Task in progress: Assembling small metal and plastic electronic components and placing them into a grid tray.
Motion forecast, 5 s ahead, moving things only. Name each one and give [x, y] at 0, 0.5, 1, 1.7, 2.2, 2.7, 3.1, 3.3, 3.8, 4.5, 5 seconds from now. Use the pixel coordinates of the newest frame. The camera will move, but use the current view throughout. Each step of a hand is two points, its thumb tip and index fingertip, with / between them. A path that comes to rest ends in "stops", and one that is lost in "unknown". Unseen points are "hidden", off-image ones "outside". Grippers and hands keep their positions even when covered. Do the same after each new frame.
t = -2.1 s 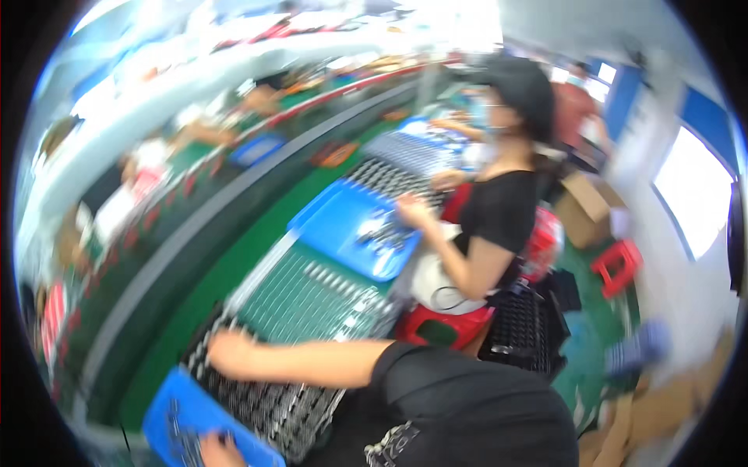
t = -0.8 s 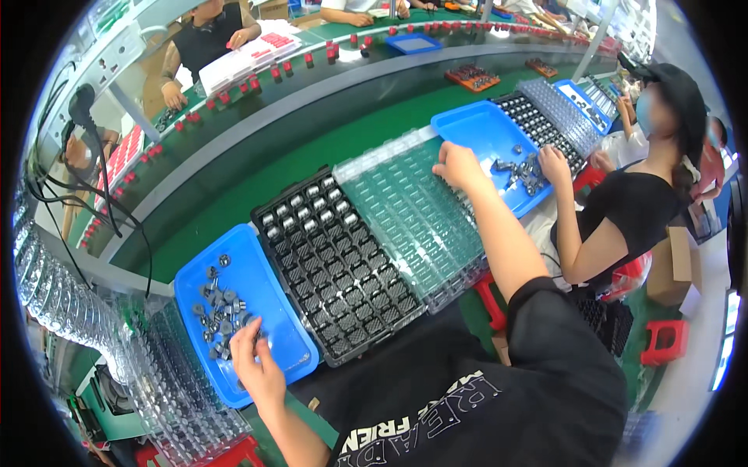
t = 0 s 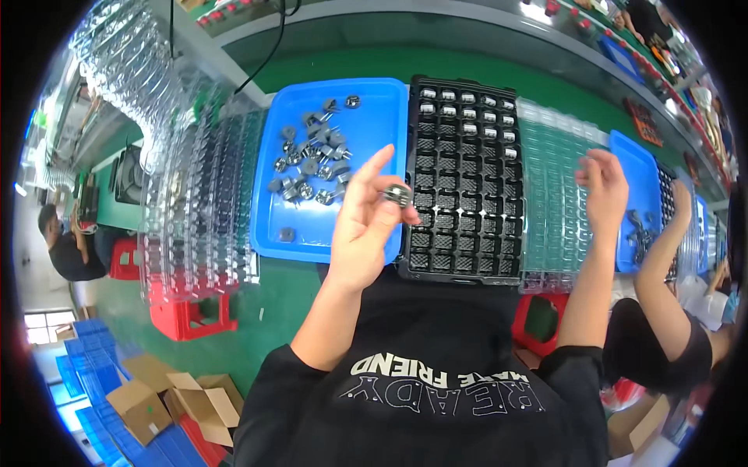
round grey pronged component: [397, 195] [421, 224] [417, 234] [463, 151] [476, 148] stops
round grey pronged component: hidden hidden hidden hidden [332, 174] [343, 178] [393, 190] [428, 191] [435, 229] [433, 222] [451, 163]
small silver cylindrical insert: hidden [432, 225] [427, 240] hidden hidden hidden hidden hidden hidden hidden hidden
small silver cylindrical insert: hidden hidden hidden hidden hidden [592, 189] [580, 185] [503, 215] [449, 237] [431, 222] hidden
left hand: [395, 201]/[405, 167] [413, 241]/[423, 201] [415, 252]/[423, 211] [349, 184]/[350, 163] [331, 180]/[331, 171] [318, 183]/[322, 165] [370, 204]/[377, 173] [406, 203]/[420, 169] [422, 248]/[415, 183] [428, 243]/[417, 203] [342, 201]/[345, 183]
right hand: [589, 163]/[585, 157] [433, 238]/[435, 216] [421, 252]/[429, 228] [470, 155]/[470, 153] [581, 188]/[592, 187] [590, 191]/[592, 186] [583, 180]/[581, 172] [508, 225]/[509, 204] [438, 253]/[458, 224] [438, 231]/[444, 222] [444, 129]/[445, 127]

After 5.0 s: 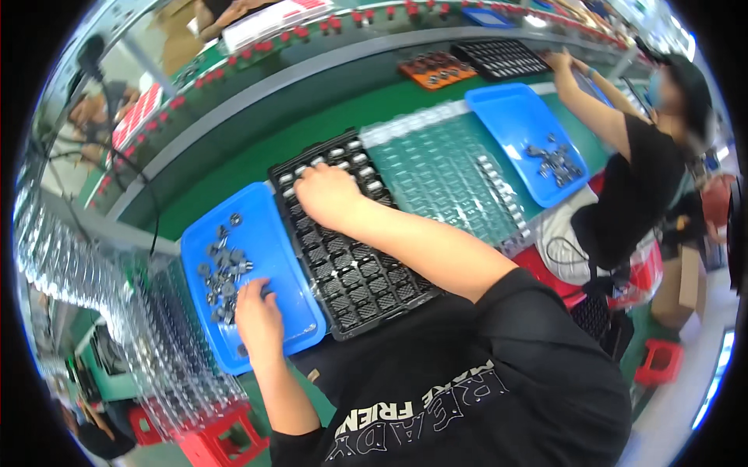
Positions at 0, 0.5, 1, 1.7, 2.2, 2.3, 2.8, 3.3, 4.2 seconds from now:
orange fixture plate: [437, 69] [437, 69] [437, 69] [437, 69] [437, 69] [437, 69] [437, 69] [437, 69] [346, 94]
round grey pronged component: [304, 235] [307, 194] stops
round grey pronged component: [264, 290] [253, 308] [243, 302] [302, 286] [319, 296] [314, 305] [352, 271] [358, 189] [356, 199]
small silver cylindrical insert: hidden hidden [477, 158] [351, 262] [329, 299] [323, 306] hidden hidden hidden
left hand: [268, 299]/[261, 284] [261, 305]/[255, 291] [243, 304]/[234, 287] [299, 300]/[296, 265] [317, 304]/[316, 273] [311, 311]/[312, 281] [258, 294]/[241, 270] [250, 291]/[242, 282] [265, 316]/[255, 301]
right hand: [308, 196]/[310, 192] [474, 165]/[484, 158] [478, 161]/[478, 154] [357, 271]/[347, 252] [330, 308]/[313, 291] [324, 312]/[315, 294] [367, 269]/[369, 262] [373, 187]/[375, 183] [377, 84]/[375, 82]

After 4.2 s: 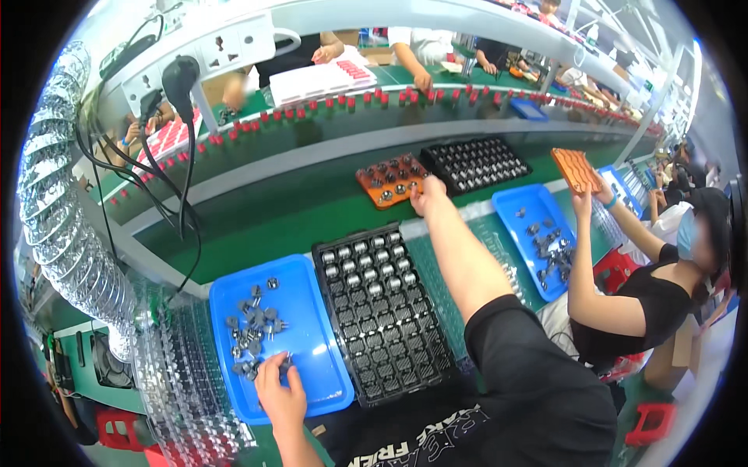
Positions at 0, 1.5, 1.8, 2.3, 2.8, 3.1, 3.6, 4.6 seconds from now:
orange fixture plate: [393, 180] [295, 290] [319, 299] [322, 302] [338, 209] [349, 138] [345, 121] [403, 114]
left hand: [291, 371]/[284, 357] [349, 332]/[324, 316] [299, 333]/[285, 323] [278, 312]/[270, 297] [319, 354]/[298, 321] [324, 358]/[306, 327] [308, 357]/[296, 334] [300, 373]/[289, 353]
right hand: [420, 173]/[418, 171] [319, 274]/[316, 253] [324, 289]/[321, 271] [329, 296]/[322, 276] [358, 191]/[352, 191] [358, 130]/[360, 125] [348, 126]/[347, 120] [499, 256]/[506, 244]

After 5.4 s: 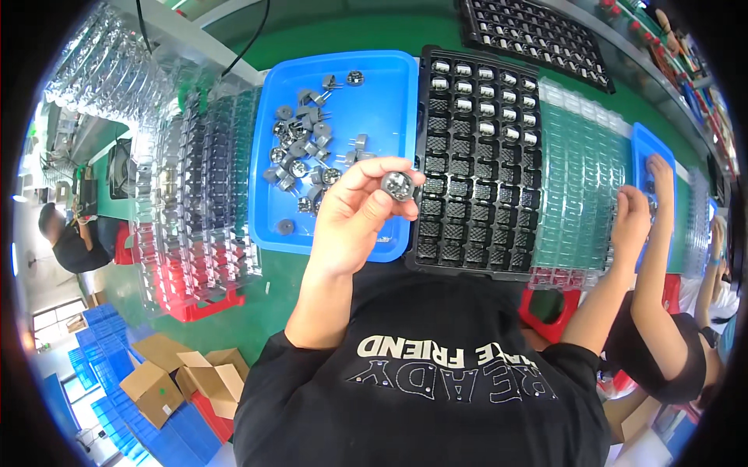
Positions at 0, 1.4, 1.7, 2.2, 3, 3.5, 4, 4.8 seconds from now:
round grey pronged component: [397, 186] [498, 188] [532, 158] stops
round grey pronged component: hidden hidden [349, 141] [356, 152] [371, 173] [468, 178] [452, 195] hidden
small silver cylindrical insert: hidden hidden hidden hidden [605, 194] [493, 189] [464, 201] hidden
left hand: [385, 192]/[401, 161] [403, 194]/[401, 155] [355, 148]/[349, 133] [332, 132]/[340, 118] [372, 173]/[372, 151] [467, 194]/[475, 150] [452, 207]/[459, 168] [342, 161]/[340, 141]
right hand: [621, 196]/[621, 189] [506, 195]/[511, 190] [532, 158]/[534, 153] [590, 183]/[599, 177] [600, 198]/[605, 190] [492, 200]/[505, 176] [461, 213]/[469, 190] [465, 124]/[465, 106]

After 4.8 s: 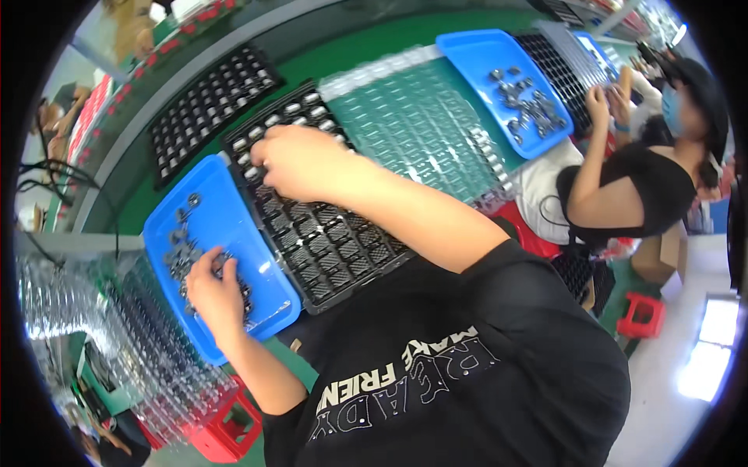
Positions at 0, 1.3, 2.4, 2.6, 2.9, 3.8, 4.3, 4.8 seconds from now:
round grey pronged component: [220, 264] [254, 221] [276, 263] [279, 263] [288, 242] [279, 166] stops
round grey pronged component: hidden hidden hidden hidden hidden [210, 257] [226, 250] [248, 257]
small silver cylindrical insert: hidden [420, 139] [277, 265] [280, 264] hidden hidden hidden hidden
left hand: [225, 265]/[214, 252] [236, 230]/[242, 213] [268, 295]/[267, 245] [288, 287]/[270, 245] [292, 256]/[266, 233] [218, 265]/[209, 245] [239, 253]/[221, 224] [253, 265]/[243, 238]
right hand: [279, 171]/[272, 156] [426, 134]/[418, 129] [286, 277]/[271, 258] [290, 271]/[276, 257] [293, 231]/[293, 225] [478, 137]/[488, 125] [489, 131]/[490, 129] [482, 131]/[489, 126]

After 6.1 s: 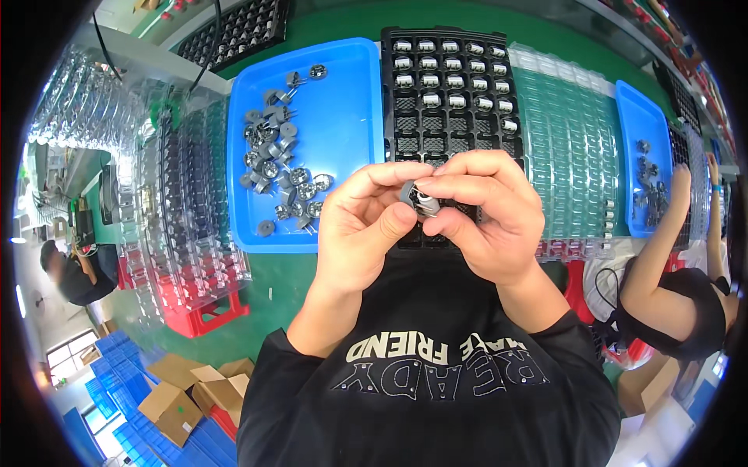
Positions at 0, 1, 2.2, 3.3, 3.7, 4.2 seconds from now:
round grey pronged component: [415, 195] [487, 122] stops
round grey pronged component: hidden [325, 186] [400, 231] [409, 201] [407, 204] [431, 225]
small silver cylindrical insert: hidden hidden hidden hidden [615, 198] [446, 229]
left hand: [409, 214]/[415, 166] [334, 190]/[326, 164] [407, 239]/[407, 220] [394, 206]/[412, 170] [398, 215]/[407, 172] [425, 240]/[433, 199]
right hand: [419, 227]/[429, 186] [495, 125]/[497, 122] [591, 194]/[606, 184] [621, 195]/[619, 189] [624, 186]/[624, 177] [442, 242]/[453, 214]

